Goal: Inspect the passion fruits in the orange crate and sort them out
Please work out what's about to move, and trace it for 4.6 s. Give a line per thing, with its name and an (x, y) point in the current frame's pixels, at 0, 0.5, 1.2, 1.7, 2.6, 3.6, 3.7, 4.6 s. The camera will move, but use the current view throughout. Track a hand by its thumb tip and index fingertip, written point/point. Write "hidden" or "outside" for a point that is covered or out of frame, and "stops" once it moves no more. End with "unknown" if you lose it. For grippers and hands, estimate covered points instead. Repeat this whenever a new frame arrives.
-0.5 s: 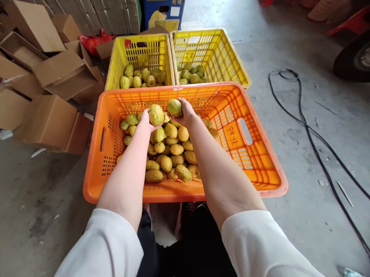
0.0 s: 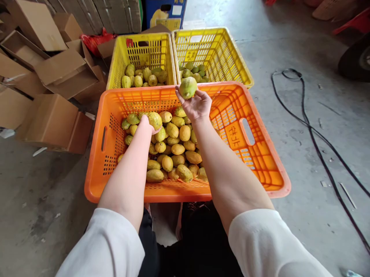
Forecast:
large yellow passion fruit: (155, 117) (155, 119) (157, 77) (161, 75) (161, 75) hidden hidden hidden
right hand: (195, 85)/(190, 80) (201, 85)/(197, 80) (193, 106)/(193, 105) (194, 107)/(195, 104) (185, 124)/(185, 122) (158, 141)/(155, 141) (162, 139)/(161, 141) (152, 172)/(146, 168)

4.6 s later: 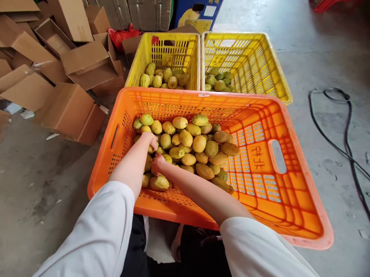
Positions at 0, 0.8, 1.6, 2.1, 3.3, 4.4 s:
speckled yellow-green passion fruit: hidden (163, 157) (195, 132) (196, 132) (191, 121) hidden
small green passion fruit: (138, 123) (138, 123) hidden hidden (174, 117) (173, 121)
left hand: (154, 151)/(157, 144) (154, 141)/(151, 139) (142, 135)/(139, 117) (143, 135)/(140, 122) (178, 104)/(173, 108) (170, 108)/(175, 111)
right hand: (156, 177)/(151, 171) (160, 151)/(157, 151) (196, 119)/(186, 130) (194, 119)/(192, 123) (190, 105)/(189, 113) unknown

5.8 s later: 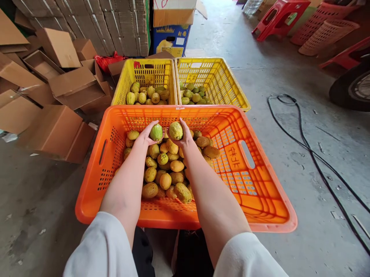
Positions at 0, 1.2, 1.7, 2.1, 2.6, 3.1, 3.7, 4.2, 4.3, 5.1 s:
right hand: (178, 118)/(175, 123) (182, 123)/(175, 122) (177, 122)/(175, 126) (181, 126)/(176, 128) (178, 122)/(176, 125) unknown

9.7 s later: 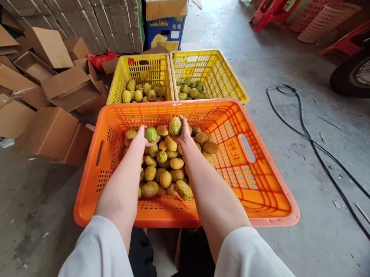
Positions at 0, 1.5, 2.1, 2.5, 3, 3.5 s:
left hand: (148, 125)/(151, 128) (152, 121)/(155, 124) (155, 119)/(156, 122) (150, 123)/(156, 124) (153, 120)/(153, 124) (149, 120)/(148, 123)

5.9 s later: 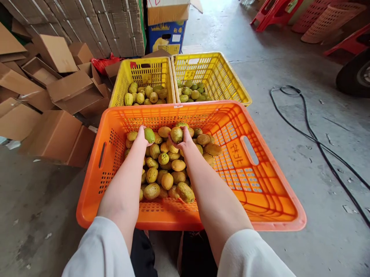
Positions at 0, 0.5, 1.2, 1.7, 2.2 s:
left hand: (146, 125)/(146, 130) (145, 124)/(145, 129) (147, 122)/(150, 124) (149, 121)/(153, 127) (154, 120)/(155, 125)

